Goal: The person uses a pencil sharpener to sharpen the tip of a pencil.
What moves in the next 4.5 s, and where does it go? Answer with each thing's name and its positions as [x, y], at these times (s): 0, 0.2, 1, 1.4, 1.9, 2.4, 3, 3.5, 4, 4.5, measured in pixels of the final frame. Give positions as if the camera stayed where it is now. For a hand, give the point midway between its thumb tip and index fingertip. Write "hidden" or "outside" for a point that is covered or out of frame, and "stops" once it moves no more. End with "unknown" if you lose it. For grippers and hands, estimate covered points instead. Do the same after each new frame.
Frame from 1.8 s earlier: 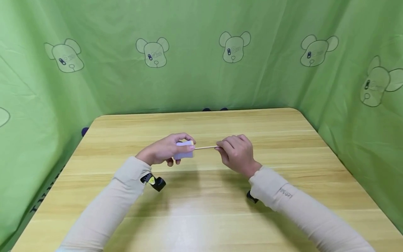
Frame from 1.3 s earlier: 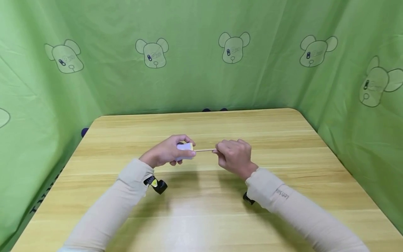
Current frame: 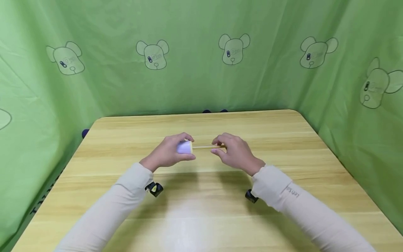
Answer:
right hand: [222, 148] [225, 140] [230, 149] [228, 147] [226, 148] [227, 149] [226, 140] [225, 140] [226, 145] [223, 147]

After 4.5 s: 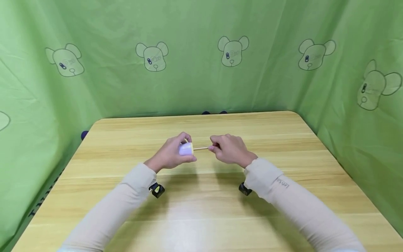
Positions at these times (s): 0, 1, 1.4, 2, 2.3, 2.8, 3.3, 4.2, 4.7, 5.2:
purple pencil sharpener: [186, 149] [186, 146] [187, 146] [186, 144] [185, 146] [187, 151] [188, 151] [189, 150] [190, 151] [193, 155]

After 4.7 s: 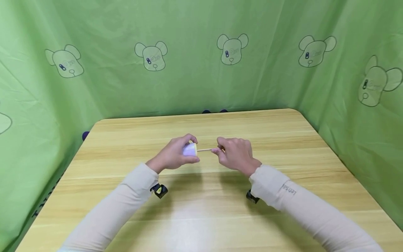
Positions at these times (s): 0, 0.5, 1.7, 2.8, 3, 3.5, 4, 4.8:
yellow pencil: [211, 150] [212, 153] [213, 147] [213, 146] [214, 147] [213, 147] [216, 142] [214, 147]
right hand: [227, 151] [228, 152] [226, 142] [226, 146] [227, 149] [225, 147] [228, 139] [227, 145]

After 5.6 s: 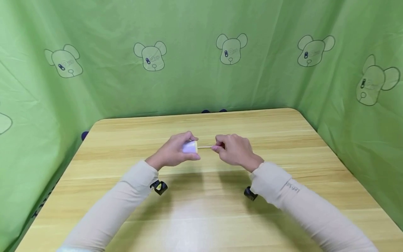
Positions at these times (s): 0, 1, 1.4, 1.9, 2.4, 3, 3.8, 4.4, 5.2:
left hand: [209, 150] [207, 143] [209, 142] [208, 143] [207, 149] [207, 151] [205, 145] [206, 145] [207, 150]
right hand: [226, 149] [226, 139] [228, 137] [227, 140] [226, 147] [225, 151] [222, 142] [224, 140] [227, 147]

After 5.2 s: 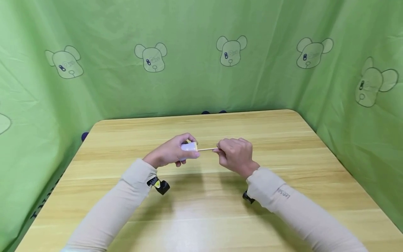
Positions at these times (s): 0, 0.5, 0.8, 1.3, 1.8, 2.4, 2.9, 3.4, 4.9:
right hand: [227, 148] [226, 149] [227, 150] [223, 148] [224, 141] [223, 147] [221, 149] [223, 150] [220, 143]

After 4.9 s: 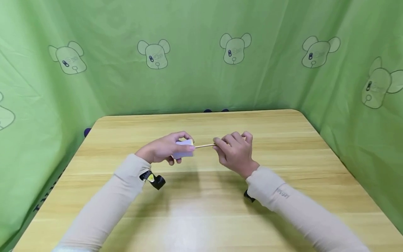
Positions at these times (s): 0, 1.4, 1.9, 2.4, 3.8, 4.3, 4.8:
purple pencil sharpener: [184, 148] [190, 148] [186, 140] [186, 145] [188, 142] [192, 144] [190, 138]

